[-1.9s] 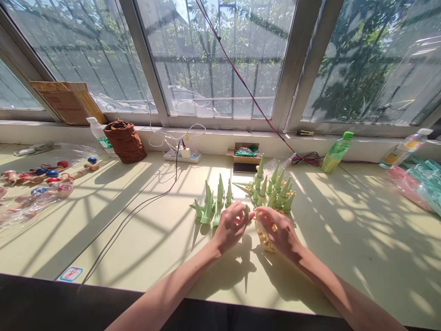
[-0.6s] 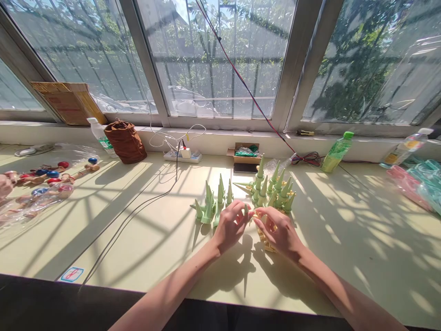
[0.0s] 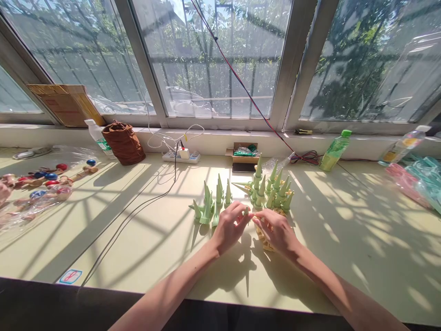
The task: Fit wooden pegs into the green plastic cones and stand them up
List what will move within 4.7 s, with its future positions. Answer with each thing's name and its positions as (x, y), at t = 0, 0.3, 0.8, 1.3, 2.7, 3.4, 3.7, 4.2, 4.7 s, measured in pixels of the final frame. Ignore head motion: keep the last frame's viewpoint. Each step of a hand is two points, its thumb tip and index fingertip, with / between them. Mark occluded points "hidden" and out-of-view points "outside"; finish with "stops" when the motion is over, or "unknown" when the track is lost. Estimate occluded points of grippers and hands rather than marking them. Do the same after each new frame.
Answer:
green plastic cone: (246, 213) (249, 216) (253, 209) (252, 221) (253, 213) (250, 214) (252, 216) (255, 214) (255, 211)
left hand: (252, 214)/(251, 217) (253, 220)/(257, 215) (247, 206)/(247, 205) (251, 209)/(250, 215) (255, 217)/(252, 218) (247, 204)/(248, 225) (250, 209)/(246, 224) (257, 220)/(256, 214) (256, 221)/(257, 214)
right hand: (257, 219)/(252, 220) (258, 218)/(258, 227) (262, 212)/(260, 215) (260, 215)/(258, 220) (261, 214)/(265, 225) (262, 216)/(258, 217) (261, 216)/(259, 217) (263, 214)/(265, 225) (263, 211)/(272, 226)

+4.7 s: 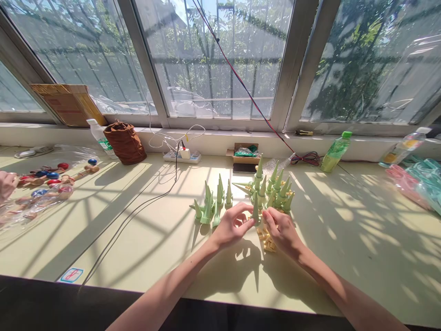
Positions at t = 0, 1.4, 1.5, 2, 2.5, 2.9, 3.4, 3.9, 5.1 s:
left hand: (257, 221)/(258, 214) (257, 222)/(256, 213) (257, 219)/(255, 213) (248, 204)/(257, 232) (255, 214)/(258, 228) (261, 229)/(265, 215) (256, 228)/(265, 212) (252, 208)/(252, 223) (258, 223)/(252, 226)
right hand: (264, 212)/(272, 226) (264, 212)/(272, 226) (265, 212)/(270, 224) (264, 215)/(263, 222) (266, 214)/(268, 227) (266, 213)/(274, 227) (266, 211)/(274, 226) (268, 211)/(269, 221) (265, 213)/(272, 227)

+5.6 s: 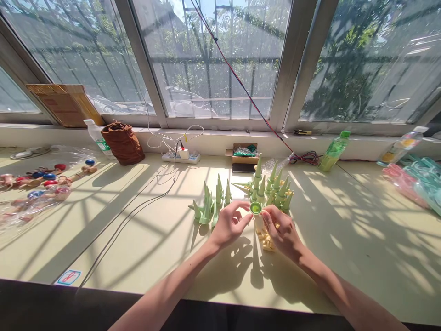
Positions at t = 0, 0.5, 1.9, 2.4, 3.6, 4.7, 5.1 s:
green plastic cone: (256, 209) (251, 219) (253, 213) (255, 211) (254, 216) (251, 218) (256, 217)
left hand: (253, 214)/(252, 210) (251, 210)/(247, 226) (256, 222)/(259, 215) (250, 208)/(248, 216) (252, 221)/(257, 211) (249, 207)/(252, 230) (258, 221)/(258, 218)
right hand: (264, 214)/(262, 219) (260, 217)/(256, 223) (262, 216)/(267, 228) (263, 214)/(260, 218) (263, 216)/(268, 227) (262, 218)/(259, 226) (264, 216)/(269, 228)

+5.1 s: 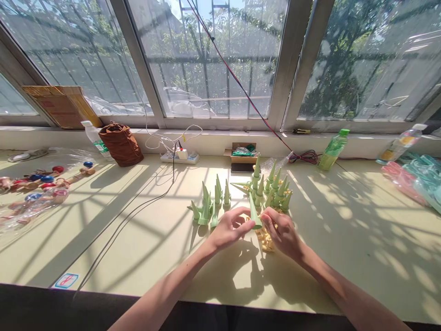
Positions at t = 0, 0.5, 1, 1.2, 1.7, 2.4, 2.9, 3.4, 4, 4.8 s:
green plastic cone: (255, 217) (254, 214) (250, 214) (251, 214) (256, 223) (257, 207) (252, 220) (253, 214) (257, 210) (255, 219)
left hand: (257, 221)/(257, 218) (255, 227)/(260, 211) (247, 205)/(248, 235) (250, 207)/(251, 233) (258, 227)/(253, 226) (252, 213)/(250, 221) (250, 210)/(253, 230) (259, 227)/(256, 225) (253, 215)/(252, 216) (259, 226)/(253, 222)
right hand: (263, 216)/(268, 228) (264, 215)/(271, 227) (260, 217)/(261, 226) (260, 217)/(262, 228) (263, 214)/(268, 227) (265, 213)/(264, 221) (261, 216)/(259, 227) (263, 215)/(273, 229) (266, 210)/(268, 222) (263, 213)/(270, 227)

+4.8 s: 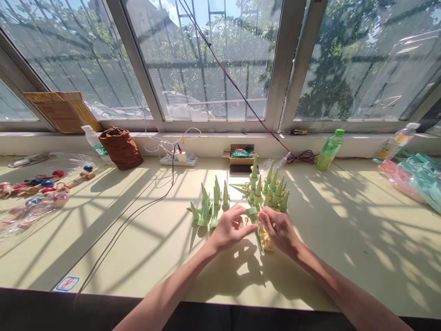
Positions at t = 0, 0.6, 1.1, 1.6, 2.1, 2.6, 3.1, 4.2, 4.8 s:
left hand: (258, 226)/(251, 222) (257, 223)/(258, 213) (250, 212)/(249, 216) (254, 217)/(244, 232) (256, 227)/(259, 222) (249, 210)/(249, 220) (256, 217)/(249, 230) (256, 220)/(254, 216) (248, 207)/(252, 228)
right hand: (261, 213)/(269, 226) (262, 213)/(268, 229) (264, 211)/(266, 225) (259, 216)/(267, 229) (260, 214)/(267, 228) (265, 211)/(265, 223) (260, 213)/(266, 227) (259, 212)/(262, 224) (259, 216)/(260, 227)

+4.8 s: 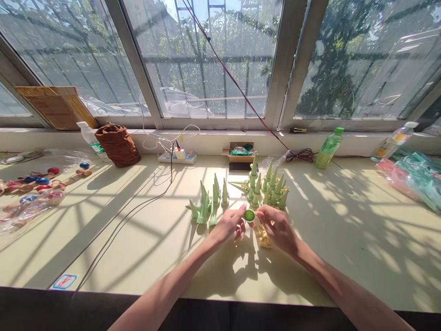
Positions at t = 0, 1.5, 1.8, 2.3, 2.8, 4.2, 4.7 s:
left hand: (247, 205)/(251, 225) (251, 208)/(248, 223) (253, 215)/(248, 221) (254, 218)/(251, 214) (251, 214)/(250, 204) (252, 217)/(253, 209) (251, 209)/(253, 211)
right hand: (258, 213)/(259, 224) (259, 211)/(262, 222) (259, 211)/(266, 224) (256, 208)/(265, 223) (253, 211)/(261, 224) (255, 210)/(272, 226) (254, 214)/(268, 228)

